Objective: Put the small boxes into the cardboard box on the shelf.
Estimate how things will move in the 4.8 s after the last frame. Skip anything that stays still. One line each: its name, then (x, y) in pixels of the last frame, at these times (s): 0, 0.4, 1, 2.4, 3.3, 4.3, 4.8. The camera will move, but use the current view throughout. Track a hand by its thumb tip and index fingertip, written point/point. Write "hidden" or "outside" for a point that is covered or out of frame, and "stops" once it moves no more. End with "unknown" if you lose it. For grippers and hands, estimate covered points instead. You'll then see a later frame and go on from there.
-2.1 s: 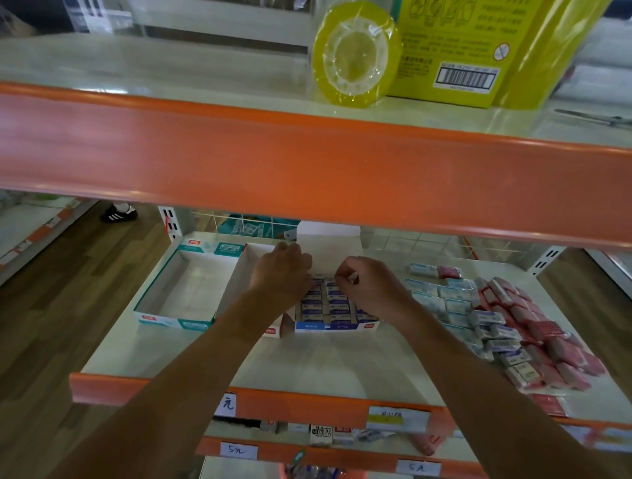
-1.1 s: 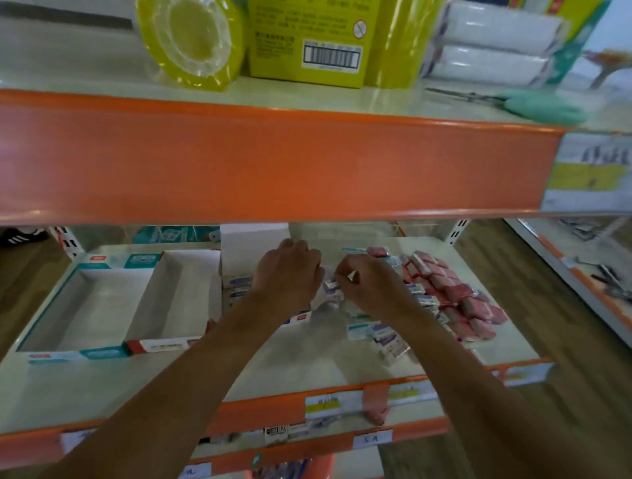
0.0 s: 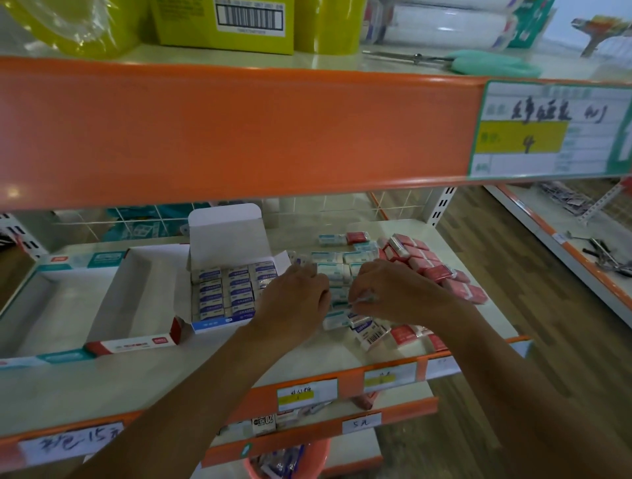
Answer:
small blue and white eraser box: hidden (341, 311) (287, 268) (207, 275) hidden hidden hidden
small blue and white eraser box: (363, 296) (363, 309) (325, 263) (238, 269) hidden hidden hidden
left hand: (331, 279)/(328, 281) (344, 291)/(340, 292) (289, 272)/(286, 279) (220, 286)/(215, 272) (256, 295)/(257, 288) (317, 284)/(313, 268) (285, 277)/(283, 265)
right hand: (350, 306)/(347, 303) (352, 317)/(343, 312) (334, 256)/(317, 256) (240, 266)/(243, 257) (282, 272)/(279, 261) (335, 273)/(328, 268) (298, 276)/(298, 269)

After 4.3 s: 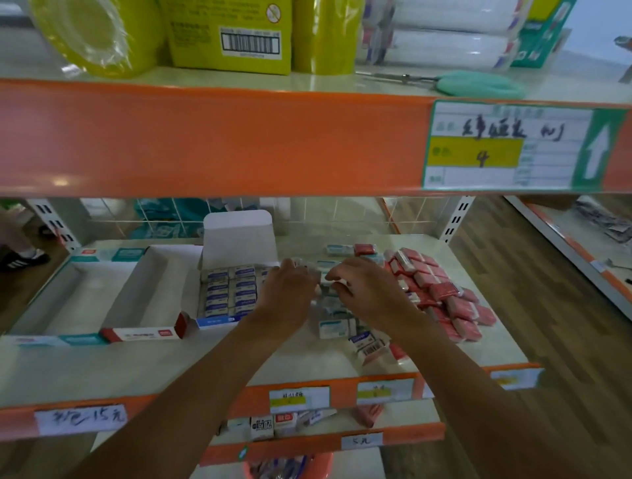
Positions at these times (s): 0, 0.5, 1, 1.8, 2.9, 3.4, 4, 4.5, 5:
small blue and white eraser box: hidden (283, 278) (269, 281) (256, 278) (222, 280) (218, 278) hidden hidden hidden
small blue and white eraser box: hidden (306, 283) (306, 282) (296, 258) (244, 277) (242, 276) (245, 274) hidden hidden
left hand: (318, 292)/(316, 276) (286, 281)/(285, 270) (271, 282)/(273, 270) (261, 275)/(258, 264) (228, 276)/(220, 267) (223, 279)/(217, 268) (224, 267)/(218, 267) (305, 263)/(302, 264) (368, 286)/(372, 285)
right hand: (336, 282)/(330, 276) (301, 282)/(302, 276) (303, 288)/(301, 288) (297, 266)/(293, 252) (253, 280)/(253, 274) (250, 282)/(250, 280) (245, 274)/(246, 268) (331, 274)/(331, 264) (403, 295)/(394, 283)

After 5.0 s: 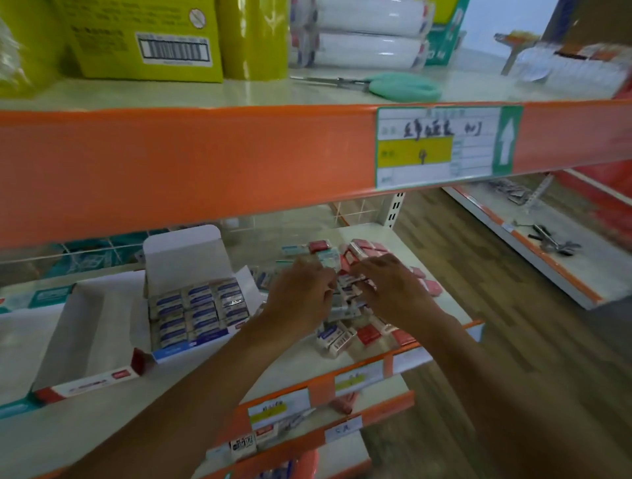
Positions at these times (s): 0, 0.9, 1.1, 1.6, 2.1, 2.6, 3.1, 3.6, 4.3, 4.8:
small blue and white eraser box: hidden hidden (367, 286) (341, 277) (267, 263) (202, 292) (173, 314) stops
small blue and white eraser box: hidden (361, 268) (369, 257) (365, 250) (309, 249) (244, 273) (205, 302) (199, 305) stops
left hand: (329, 282)/(333, 280) (364, 278)/(358, 274) (372, 280)/(366, 275) (341, 286)/(339, 273) (275, 274)/(277, 257) (211, 297)/(198, 289) (183, 316)/(168, 304) (179, 309)/(169, 303) stops
right hand: (362, 284)/(352, 274) (359, 273)/(357, 265) (369, 259)/(361, 242) (362, 255)/(360, 247) (307, 254)/(306, 251) (242, 286)/(236, 269) (208, 308)/(214, 298) (210, 308)/(210, 305) (203, 311)/(203, 309) (204, 305)/(203, 303)

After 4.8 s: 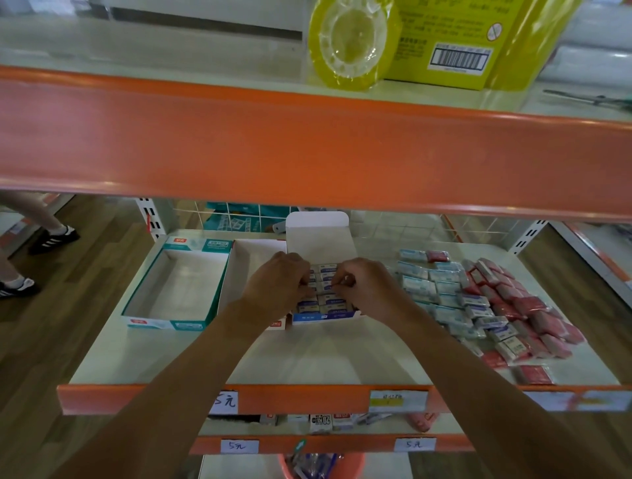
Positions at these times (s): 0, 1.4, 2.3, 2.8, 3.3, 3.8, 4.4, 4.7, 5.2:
small blue and white eraser box: (450, 348) (450, 348) (450, 348) (455, 347) (453, 341) (429, 312) (354, 287) (326, 278) (313, 294)
small blue and white eraser box: hidden hidden hidden (496, 327) (489, 319) (474, 294) (393, 285) (363, 280) (338, 290)
left hand: (317, 283)/(308, 276) (321, 282)/(309, 275) (419, 294)/(414, 287) (477, 347)/(464, 341) (470, 348)/(466, 333) (444, 316)/(446, 310) (366, 286)/(366, 270) (333, 279)/(326, 273) (320, 292)/(315, 282)
right hand: (336, 285)/(334, 283) (335, 277)/(337, 277) (443, 292)/(435, 270) (495, 334)/(485, 319) (489, 333)/(485, 317) (470, 302)/(463, 286) (388, 289)/(391, 282) (360, 288)/(366, 280) (338, 291)/(342, 282)

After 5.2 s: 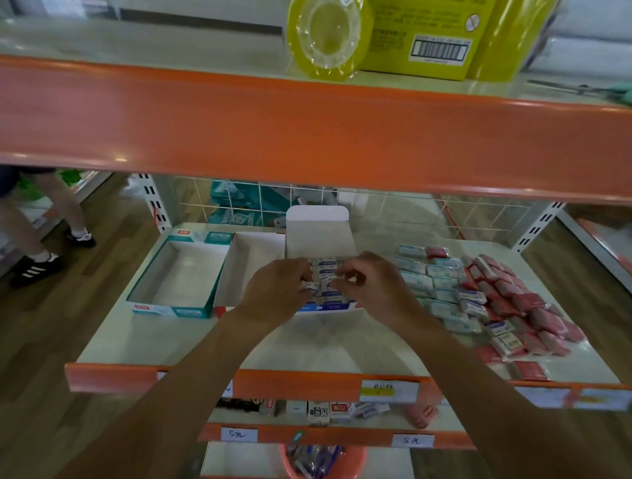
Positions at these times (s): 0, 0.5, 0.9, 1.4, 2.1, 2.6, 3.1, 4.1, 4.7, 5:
small blue and white eraser box: (440, 341) (440, 341) (440, 341) (440, 341) (440, 341) (440, 341) (445, 338) (407, 282) (327, 289) (309, 295)
small blue and white eraser box: hidden hidden hidden hidden hidden (481, 308) (478, 310) (453, 275) (359, 283) (340, 287)
left hand: (315, 283)/(310, 274) (314, 282)/(308, 273) (312, 280)/(306, 275) (317, 283)/(310, 272) (413, 283)/(401, 280) (473, 309)/(463, 300) (469, 333)/(451, 320) (427, 291)/(429, 273) (327, 293)/(324, 283) (308, 288)/(304, 283)
right hand: (333, 283)/(338, 275) (330, 290)/(335, 283) (326, 288)/(332, 278) (334, 289)/(329, 281) (424, 297)/(422, 275) (489, 313)/(483, 286) (472, 315)/(461, 294) (442, 279)/(439, 271) (361, 286)/(358, 276) (344, 294)/(338, 279)

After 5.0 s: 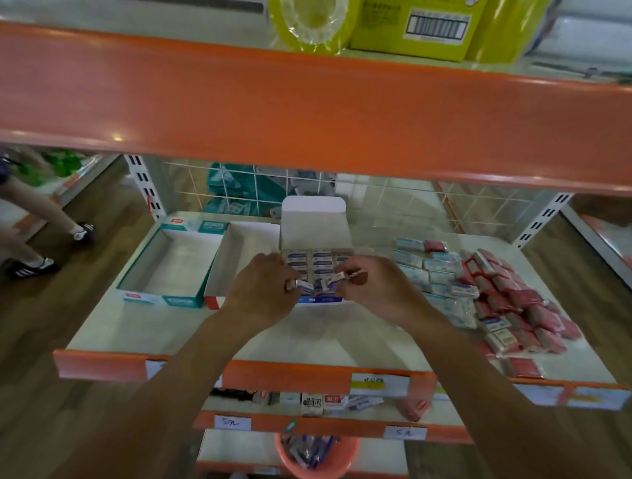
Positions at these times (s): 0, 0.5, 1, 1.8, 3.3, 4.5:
small blue and white eraser box: (334, 279) (326, 286) (324, 288) (321, 288) hidden hidden
left hand: (301, 280)/(298, 275) (300, 282)/(299, 272) (305, 279)/(304, 265) (312, 276)/(310, 264) (305, 265)/(305, 256) (303, 269)/(300, 263)
right hand: (337, 286)/(332, 272) (331, 291)/(325, 279) (329, 289)/(328, 284) (323, 284)/(329, 270) (313, 264)/(315, 250) (328, 283)/(325, 261)

